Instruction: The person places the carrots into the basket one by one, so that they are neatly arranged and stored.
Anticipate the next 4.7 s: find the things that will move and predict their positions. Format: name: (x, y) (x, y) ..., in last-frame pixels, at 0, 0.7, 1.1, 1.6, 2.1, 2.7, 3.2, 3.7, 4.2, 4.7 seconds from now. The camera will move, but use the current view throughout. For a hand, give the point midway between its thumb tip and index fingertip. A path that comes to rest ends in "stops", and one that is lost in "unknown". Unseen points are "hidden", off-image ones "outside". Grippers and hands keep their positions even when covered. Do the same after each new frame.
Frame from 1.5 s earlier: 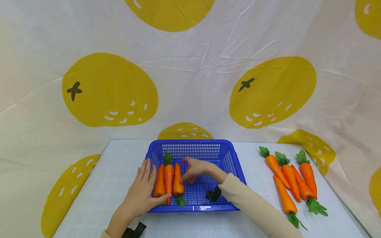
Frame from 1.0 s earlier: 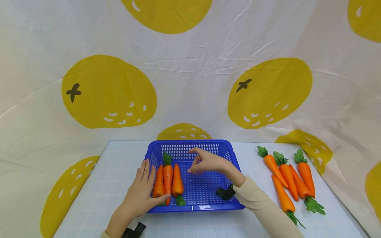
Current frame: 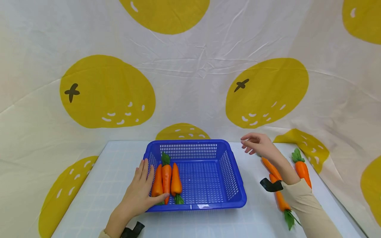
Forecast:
slender orange carrot with green leaves: (271, 167) (271, 167) (269, 167) (269, 167) (267, 163) (262, 156) (250, 149) (229, 148) (212, 155) (201, 160)
right hand: (242, 142) (265, 154) (266, 159) (263, 161) (262, 156) (256, 146) (246, 137) (226, 136) (208, 144) (197, 149)

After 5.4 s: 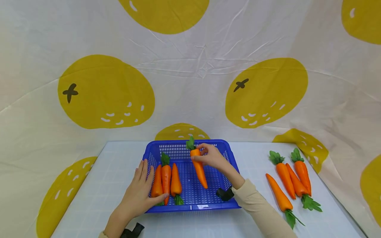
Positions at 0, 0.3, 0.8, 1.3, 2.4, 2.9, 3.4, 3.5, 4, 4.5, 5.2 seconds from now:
slender orange carrot with green leaves: (198, 165) (197, 167) (198, 171) (198, 176) (195, 179) (188, 179) (184, 177) stops
right hand: (193, 155) (192, 158) (193, 162) (193, 167) (190, 171) (184, 172) (180, 171) (180, 170) (181, 169) (181, 166) (184, 160)

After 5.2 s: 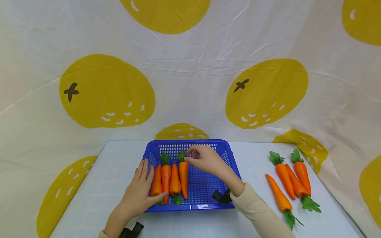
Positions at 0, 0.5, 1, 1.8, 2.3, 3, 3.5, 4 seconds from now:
tapered orange carrot with green leaves: (280, 196) (280, 196) (280, 196) (280, 196) (280, 196) (280, 196) (278, 195) (273, 187)
right hand: (184, 160) (201, 156) (227, 153) (273, 161) (288, 184) (277, 191) (272, 193) (267, 184)

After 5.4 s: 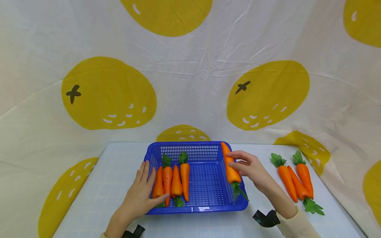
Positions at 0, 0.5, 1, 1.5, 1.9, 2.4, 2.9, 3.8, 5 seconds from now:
tapered orange carrot with green leaves: (230, 165) (214, 162) (204, 165) (197, 170) (197, 175) (196, 178) stops
right hand: (229, 160) (212, 156) (202, 157) (194, 164) (193, 168) (192, 171) (189, 172) (190, 169) (232, 153)

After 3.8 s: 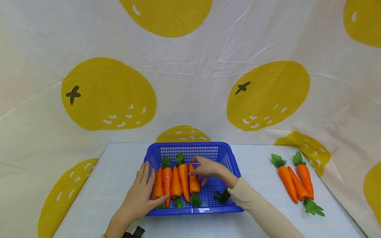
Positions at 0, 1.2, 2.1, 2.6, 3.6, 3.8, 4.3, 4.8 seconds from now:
plump orange carrot with green leaves: (287, 182) (287, 182) (287, 182) (287, 182) (281, 180) (281, 180) (281, 179) (281, 175)
right hand: (189, 170) (232, 155) (282, 154) (293, 165) (281, 173) (280, 173) (281, 169) (281, 165)

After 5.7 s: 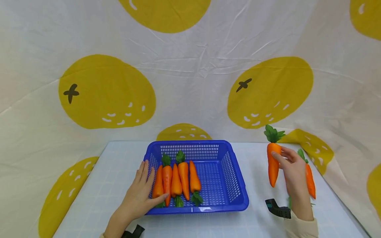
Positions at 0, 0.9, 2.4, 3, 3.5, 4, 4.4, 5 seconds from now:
plump orange carrot with green leaves: (274, 161) (249, 151) (201, 162) (203, 173) (203, 178) stops
right hand: (278, 149) (253, 135) (200, 151) (200, 164) (201, 170) (199, 170) (201, 166) (212, 154)

